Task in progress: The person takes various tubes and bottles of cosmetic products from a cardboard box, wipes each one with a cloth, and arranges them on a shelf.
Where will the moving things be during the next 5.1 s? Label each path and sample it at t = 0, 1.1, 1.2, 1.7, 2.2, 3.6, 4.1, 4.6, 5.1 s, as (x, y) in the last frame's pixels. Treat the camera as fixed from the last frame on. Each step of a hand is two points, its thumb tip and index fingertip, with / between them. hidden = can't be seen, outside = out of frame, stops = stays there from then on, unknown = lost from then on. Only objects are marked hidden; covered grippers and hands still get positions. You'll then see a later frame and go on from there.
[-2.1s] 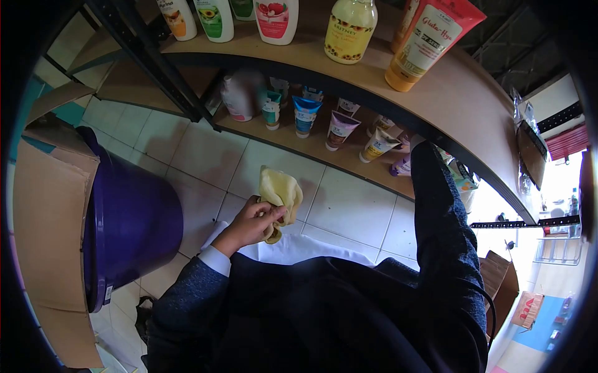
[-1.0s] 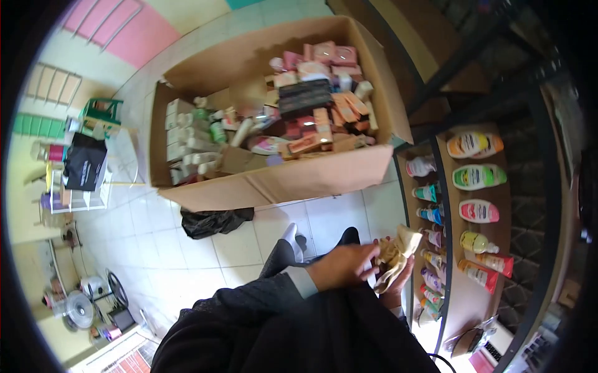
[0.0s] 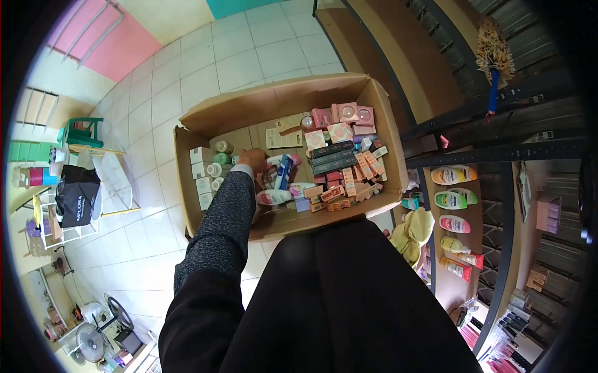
yellow cloth: (412, 235) (359, 322) (444, 313) (384, 344) (423, 301) (376, 285) (381, 278) (400, 260) (395, 219)
Marina lotion bottle with pink cap: hidden (323, 198) (360, 221) (407, 227) (400, 286) (464, 216) stops
left hand: (265, 166)/(264, 161) (287, 236)/(343, 207) (340, 246)/(370, 235) (402, 249)/(411, 244) (403, 294)/(409, 291) (373, 280)/(366, 284) (378, 276)/(370, 279) (400, 276)/(392, 262) (292, 186)/(292, 176)
right hand: (429, 247)/(412, 234) (373, 311)/(387, 288) (461, 312)/(479, 279) (388, 339)/(406, 324) (447, 300)/(426, 269) (473, 215)/(472, 213) (473, 215)/(470, 214) (440, 241)/(438, 228) (418, 215)/(401, 209)

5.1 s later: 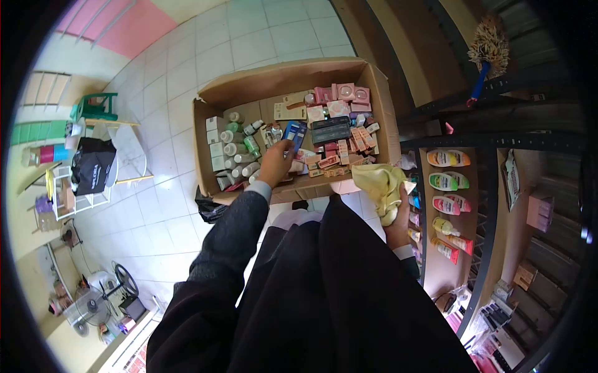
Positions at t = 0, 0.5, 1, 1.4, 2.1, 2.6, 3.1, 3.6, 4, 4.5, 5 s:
yellow cloth: (380, 186) (374, 192) (367, 158) (395, 202) (435, 278) (411, 280) (378, 280) (373, 268) (397, 262) (378, 215) (365, 199)
white bottle with pink label: (324, 159) (315, 152) (303, 144) (365, 171) (412, 288) (414, 295) (438, 263) stops
white bottle with pink label: (277, 163) (277, 163) (277, 163) (277, 163) (277, 163) (277, 163) (277, 163) (277, 163) (277, 163) (277, 163) (292, 154)
left hand: (292, 151)/(293, 143) (299, 153)/(300, 150) (310, 138)/(310, 129) (364, 159)/(376, 164) (429, 286)/(426, 278) (419, 282)/(415, 278) (378, 269)/(375, 272) (373, 266)/(367, 264) (396, 262)/(391, 248) (303, 163)/(305, 154) (293, 167)/(285, 157)
right hand: (401, 185)/(387, 178) (394, 196)/(382, 190) (386, 159)/(395, 140) (372, 220)/(390, 199) (437, 281)/(444, 274) (408, 305)/(415, 293) (435, 261)/(442, 261) (432, 260)/(439, 262) (416, 271)/(426, 248) (393, 219)/(390, 208) (384, 204)/(372, 193)

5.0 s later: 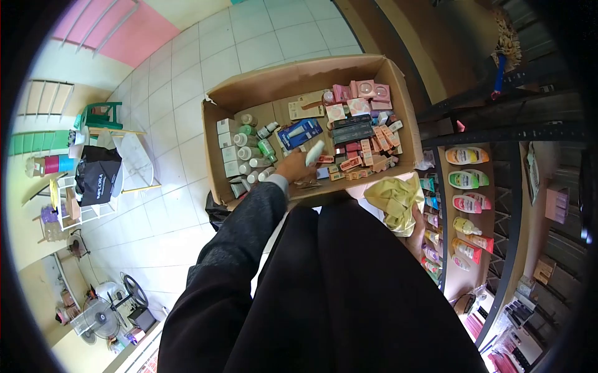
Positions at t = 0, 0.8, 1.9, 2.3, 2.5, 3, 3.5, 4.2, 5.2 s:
yellow cloth: (394, 200) (417, 238) (449, 293) (429, 283) (409, 272) (405, 271) (430, 261) (415, 213) (407, 203)
white bottle with pink label: (311, 157) (386, 176) (442, 308) (475, 296) (474, 267) hidden hidden hidden hidden
left hand: (313, 170)/(304, 160) (381, 164)/(397, 162) (443, 312)/(443, 299) (425, 297)/(420, 292) (406, 287)/(400, 286) (405, 283)/(397, 283) (423, 277)/(427, 272) (314, 155)/(310, 152) (275, 132)/(270, 120)
right hand: (415, 205)/(401, 194) (423, 243)/(425, 224) (453, 308)/(454, 298) (475, 297)/(479, 295) (476, 267)/(481, 267) (469, 254)/(475, 254) (484, 277)/(485, 273) (425, 214)/(416, 204) (422, 206)/(411, 198)

